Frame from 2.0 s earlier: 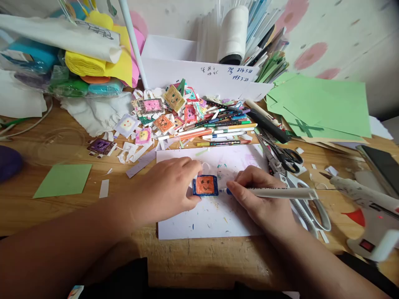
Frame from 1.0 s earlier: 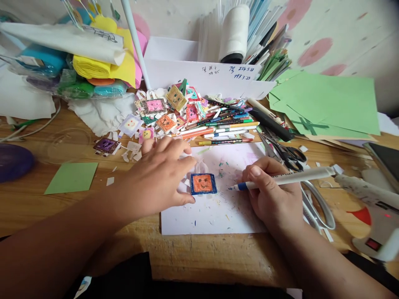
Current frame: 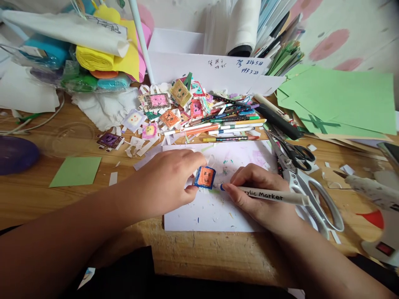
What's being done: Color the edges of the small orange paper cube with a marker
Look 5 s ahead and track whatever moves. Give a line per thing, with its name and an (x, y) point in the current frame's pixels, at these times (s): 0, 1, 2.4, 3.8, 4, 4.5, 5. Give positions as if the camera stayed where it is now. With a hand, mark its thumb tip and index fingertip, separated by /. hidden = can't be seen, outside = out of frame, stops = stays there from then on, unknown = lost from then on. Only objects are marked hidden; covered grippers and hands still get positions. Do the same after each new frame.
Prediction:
small orange paper cube with blue edges: (205, 177) (205, 179) (205, 179) (205, 180) (205, 179) (211, 175) (213, 176)
blue acrylic marker with white barrel: (263, 194) (268, 191) (269, 189) (270, 189) (276, 188) (266, 198) (263, 197)
left hand: (189, 179)/(201, 175) (189, 181)/(198, 176) (189, 182)/(197, 178) (189, 182)/(199, 176) (188, 180)/(197, 177) (196, 181)/(202, 178) (194, 180)/(203, 183)
right hand: (225, 185)/(237, 191) (228, 182)/(241, 191) (229, 181)/(242, 190) (230, 179)/(245, 189) (232, 177)/(248, 190) (226, 185)/(238, 194) (224, 186)/(236, 194)

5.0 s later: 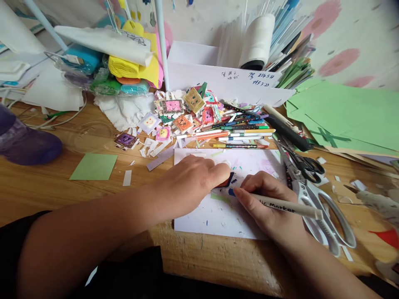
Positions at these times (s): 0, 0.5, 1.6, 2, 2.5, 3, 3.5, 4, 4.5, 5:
blue acrylic marker with white barrel: (274, 203) (275, 202) (287, 199) (281, 203) (269, 207) (270, 207) (271, 204) (272, 203) (268, 205) (290, 195)
left hand: (205, 183)/(215, 186) (203, 182)/(215, 186) (210, 186)/(215, 180) (209, 191)/(214, 184) (208, 186)/(214, 187) (207, 184)/(215, 186) (210, 187)/(214, 186) (209, 186)/(215, 184) (207, 185)/(212, 181) (212, 189)/(209, 179)
right hand: (235, 190)/(246, 199) (236, 188)/(248, 198) (248, 182)/(257, 190) (240, 192)/(252, 199) (230, 196)/(241, 202) (232, 196)/(243, 203) (234, 192)/(245, 202) (237, 190)/(248, 202) (231, 196)/(241, 202) (250, 184)/(263, 193)

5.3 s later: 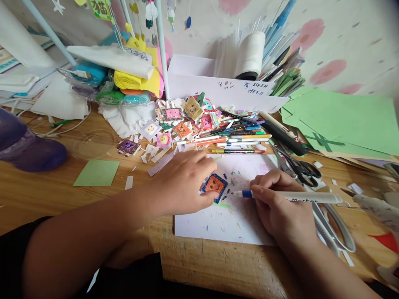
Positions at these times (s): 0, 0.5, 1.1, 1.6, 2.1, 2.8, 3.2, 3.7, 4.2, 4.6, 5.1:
small orange paper cube with blue edges: (214, 187) (216, 186) (218, 184) (217, 184) (217, 184) (217, 184) (218, 187) (207, 164) (186, 117) (190, 119) (190, 119)
blue acrylic marker with white barrel: (288, 196) (287, 198) (260, 212) (257, 214) (259, 211) (284, 201) (305, 191) (306, 188) (302, 188) (303, 188) (297, 185)
translucent marker cap: (197, 161) (197, 161) (197, 161) (197, 161) (197, 161) (197, 161) (197, 161) (197, 161) (197, 161) (197, 161) (210, 160)
left hand: (214, 191)/(212, 177) (205, 188)/(217, 174) (207, 185)/(214, 174) (206, 185)/(213, 175) (207, 186)/(212, 175) (208, 187)/(214, 173) (208, 196)/(216, 172) (188, 169)/(208, 150) (174, 114)/(188, 105) (154, 117)/(156, 119) (200, 164)/(203, 162)
right hand: (252, 184)/(265, 193) (249, 185)/(259, 194) (226, 204)/(236, 208) (224, 204)/(233, 208) (225, 204)/(236, 209) (249, 188)/(259, 196) (271, 173)/(275, 179) (285, 171)/(278, 178) (281, 172)/(272, 179) (281, 175)/(275, 182) (299, 172)/(285, 181)

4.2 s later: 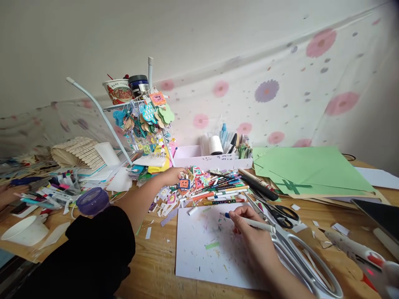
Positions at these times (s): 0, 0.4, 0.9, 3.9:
blue acrylic marker with white barrel: (249, 222) (246, 221) (240, 218) (223, 210)
left hand: (179, 181)/(187, 174) (167, 185)/(169, 186) (195, 213)/(197, 212) (199, 212)/(201, 211)
right hand: (230, 211)/(235, 218) (228, 212)/(234, 219) (235, 209)/(236, 217) (228, 243)/(233, 254)

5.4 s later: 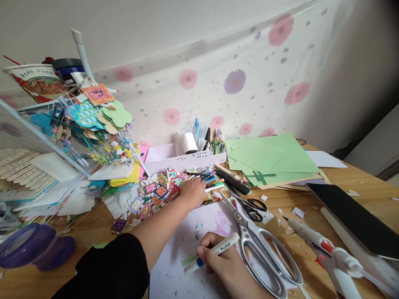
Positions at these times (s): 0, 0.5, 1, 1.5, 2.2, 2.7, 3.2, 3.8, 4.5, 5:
blue acrylic marker with white barrel: (215, 252) (216, 251) (214, 252) (214, 252) (214, 253) (214, 253) (213, 254) (212, 257) (212, 262) (209, 272)
translucent marker cap: (190, 268) (191, 268) (190, 271) (190, 271) (190, 272) (189, 272) (189, 273) (189, 276) (189, 279) (189, 291)
bunch of multicolored pens: (210, 183) (211, 180) (209, 176) (207, 169) (190, 157) (198, 147) (199, 158) (208, 172) stops
left hand: (206, 193)/(204, 188) (212, 200)/(205, 180) (200, 190)/(203, 177) (205, 181)/(204, 172) (200, 160)/(193, 154) (203, 152)/(199, 145) (203, 162)/(202, 155) (205, 172)/(204, 170) (201, 167)/(204, 163) (173, 208)/(172, 205)
right hand: (197, 244)/(202, 254) (196, 246)/(202, 255) (194, 250)/(201, 257) (193, 251)/(201, 257) (193, 254)/(200, 259) (193, 254)/(200, 259) (191, 257)/(199, 261) (192, 262)/(200, 265) (191, 264)/(198, 269) (191, 279)/(196, 281)

